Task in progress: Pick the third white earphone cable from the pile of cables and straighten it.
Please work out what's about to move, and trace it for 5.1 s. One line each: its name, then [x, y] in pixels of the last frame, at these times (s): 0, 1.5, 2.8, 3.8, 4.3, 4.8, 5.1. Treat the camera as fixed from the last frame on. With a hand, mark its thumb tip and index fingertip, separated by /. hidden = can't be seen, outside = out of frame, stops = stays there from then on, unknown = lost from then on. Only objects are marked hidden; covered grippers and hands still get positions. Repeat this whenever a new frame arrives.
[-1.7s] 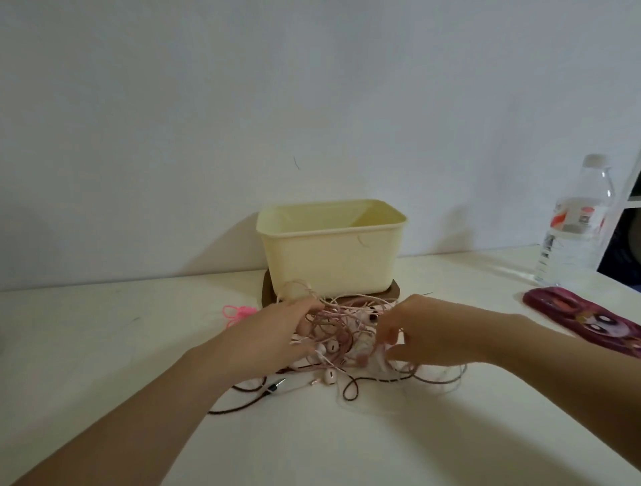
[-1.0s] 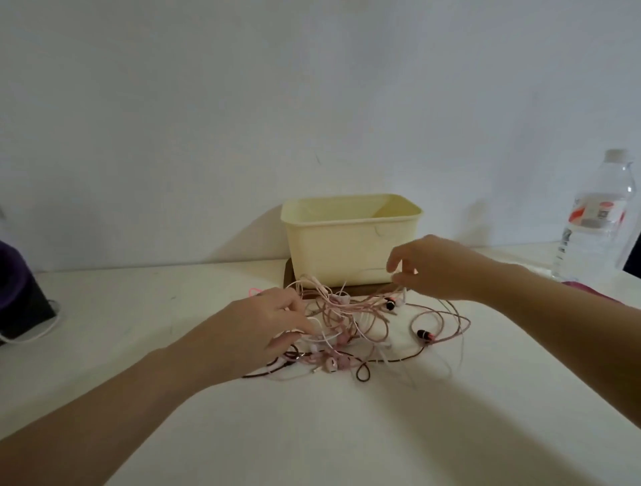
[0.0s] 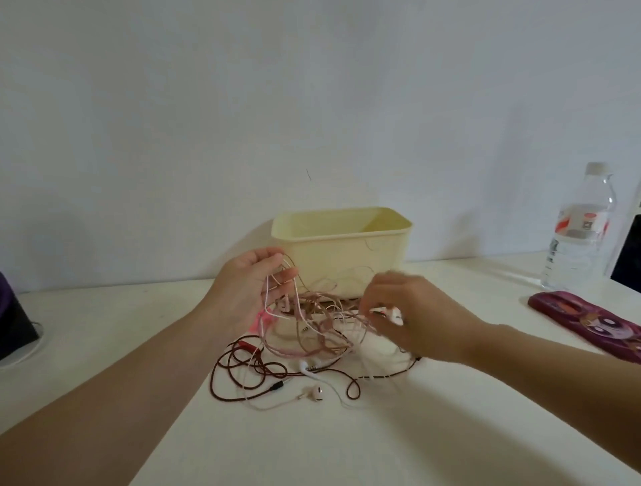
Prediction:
white earphone cable: [292, 293] [383, 29] [379, 164] [361, 37] [366, 179] [369, 135] [370, 72]
tangled pile of pink and white earphone cables: [320, 329] [345, 210] [412, 304] [441, 213] [433, 290] stops
left hand: [281, 258]/[287, 251] outside/[355, 10] [353, 182]/[352, 197] [319, 31]/[339, 43] [349, 175]/[358, 191] [372, 172]/[376, 175] [325, 92]/[318, 99]
right hand: [366, 314]/[361, 319] [389, 81]/[385, 71] [404, 168]/[401, 195] [428, 132]/[420, 129] [393, 190]/[381, 184] [372, 139]/[379, 147] [382, 77]/[395, 78]

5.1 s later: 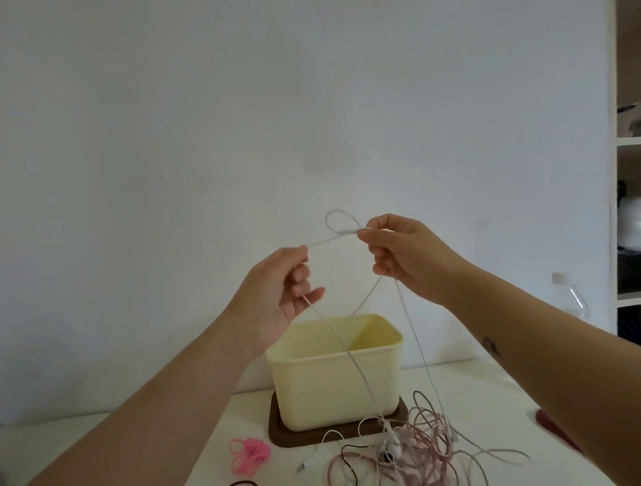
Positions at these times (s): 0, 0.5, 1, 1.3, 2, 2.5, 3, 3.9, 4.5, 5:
white earphone cable: [346, 233] [347, 265] [361, 296] [336, 258] [379, 364] [405, 360] [328, 306] [388, 376] [351, 362] [367, 387]
tangled pile of pink and white earphone cables: [411, 449] [392, 451] [394, 441] [386, 439] [386, 479] [381, 472] [341, 443] [382, 466] [384, 462] [385, 470]
left hand: [310, 249]/[304, 258] [223, 252]/[249, 268] [300, 312]/[308, 337] [261, 256]/[269, 268] [332, 447]/[319, 427] [298, 408]/[281, 437] [300, 284]/[305, 305] [296, 432]/[287, 435] [322, 340]/[336, 348] [332, 389]/[326, 391]
right hand: [356, 233]/[367, 236] [408, 264]/[402, 278] [378, 253]/[370, 257] [384, 231]/[381, 228] [356, 351]/[362, 360] [430, 318]/[418, 323] [419, 289]/[397, 308] [407, 335]/[424, 343] [399, 377]/[393, 370] [392, 372]/[391, 375]

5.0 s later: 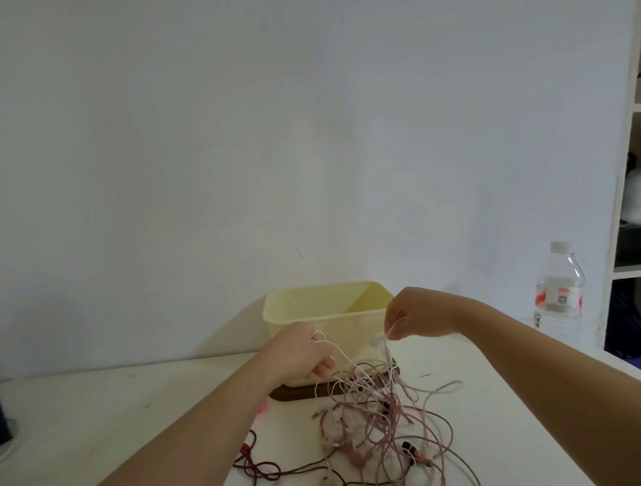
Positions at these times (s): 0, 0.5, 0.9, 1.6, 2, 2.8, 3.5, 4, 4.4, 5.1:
white earphone cable: [361, 346] [336, 322] [349, 293] [326, 249] [259, 215] [191, 315] [196, 250] [216, 265] [213, 274] [215, 260]
left hand: [327, 346]/[321, 348] [310, 289]/[309, 302] [296, 277]/[304, 297] [263, 270]/[271, 298] [234, 271]/[247, 268] [179, 272]/[199, 283] [104, 208]/[122, 221] [90, 250]/[111, 247] [70, 269]/[103, 259] [167, 367]/[154, 359]
right hand: [386, 332]/[385, 335] [356, 310]/[363, 328] [373, 257]/[381, 260] [345, 240]/[360, 250] [277, 175]/[281, 207] [262, 315]/[248, 321] [235, 266]/[226, 289] [308, 272]/[302, 286] [308, 262]/[305, 295] [243, 218]/[240, 252]

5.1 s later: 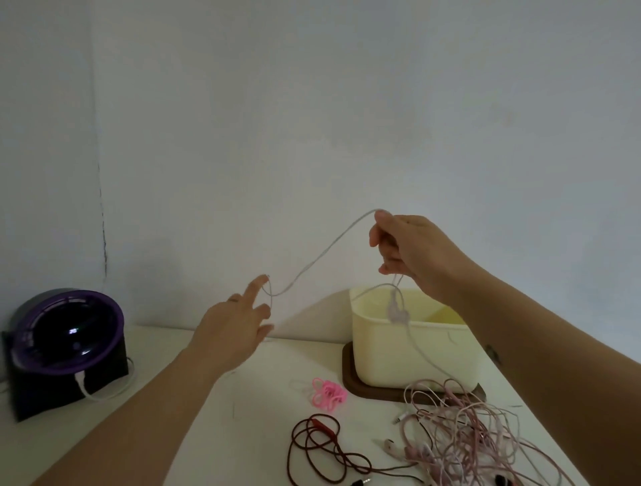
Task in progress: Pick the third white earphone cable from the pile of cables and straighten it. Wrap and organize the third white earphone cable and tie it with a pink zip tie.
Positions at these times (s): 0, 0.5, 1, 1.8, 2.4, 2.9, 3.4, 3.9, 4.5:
white earphone cable: [330, 248] [321, 265] [365, 321] [332, 356] [348, 286] [338, 316] [329, 339] [343, 347] [328, 326]
left hand: [265, 340]/[255, 331] [228, 378]/[253, 342] [274, 327]/[269, 324] [320, 286]/[332, 287] [366, 247]/[373, 271] [349, 251]/[367, 271] [349, 287]/[361, 307] [357, 306]/[366, 324] [325, 299]/[343, 298]
right hand: [376, 212]/[372, 245] [367, 221]/[365, 251] [364, 240]/[356, 258] [364, 356]/[358, 384] [381, 250]/[365, 256] [378, 331]/[375, 341] [368, 300]/[353, 301] [362, 293]/[361, 320] [333, 347]/[328, 375]

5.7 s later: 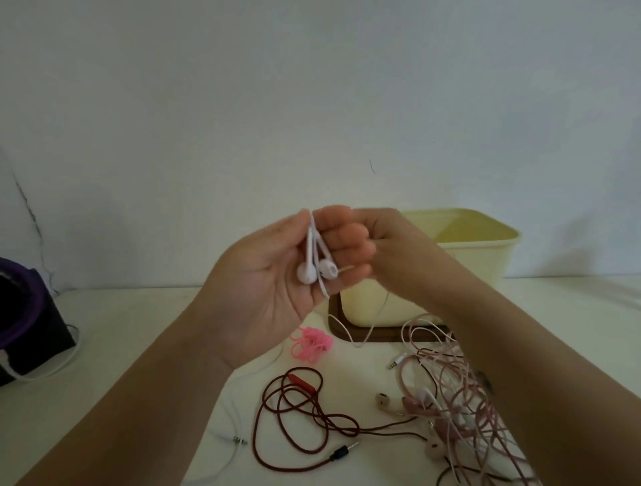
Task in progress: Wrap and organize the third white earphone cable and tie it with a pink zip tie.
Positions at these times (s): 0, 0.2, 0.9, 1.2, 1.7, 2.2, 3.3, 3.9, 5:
white earphone cable: [317, 263] [284, 248] [313, 287] [328, 285] [282, 252] [325, 281] [287, 236] [322, 287] [296, 286]
left hand: [313, 214]/[364, 216] [269, 208]/[306, 202] [324, 251]/[357, 278] [322, 241]/[363, 264] [272, 217]/[310, 215] [322, 234]/[363, 261] [272, 189]/[317, 192] [331, 237]/[364, 279] [314, 236]/[309, 278]
right hand: [323, 231]/[335, 262] [291, 283]/[296, 312] [314, 232]/[337, 261] [314, 214]/[338, 241] [292, 288]/[294, 316] [324, 206]/[335, 242] [300, 250]/[303, 286] [343, 198]/[343, 234] [315, 229]/[322, 255]

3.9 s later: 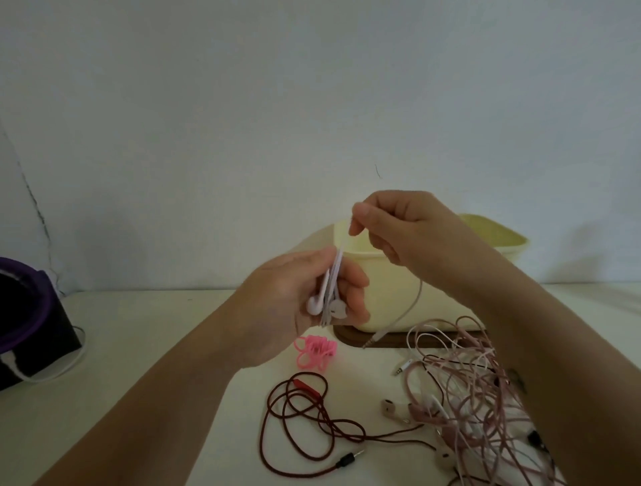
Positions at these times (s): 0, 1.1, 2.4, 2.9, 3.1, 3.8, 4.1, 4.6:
white earphone cable: [330, 293] [304, 291] [334, 293] [348, 298] [357, 301] [347, 347] [344, 364] [341, 353]
left hand: [338, 243]/[372, 285] [322, 241]/[317, 284] [345, 235]/[352, 282] [355, 270]/[365, 273] [358, 275]/[361, 251] [375, 352]/[386, 326] [379, 355]/[391, 363] [367, 336]/[393, 349]
right hand: [350, 204]/[350, 240] [323, 234]/[329, 261] [343, 270]/[348, 280] [352, 277]/[355, 289] [361, 280]/[363, 290] [348, 323]/[360, 328] [345, 327]/[349, 339] [339, 313]/[337, 320]

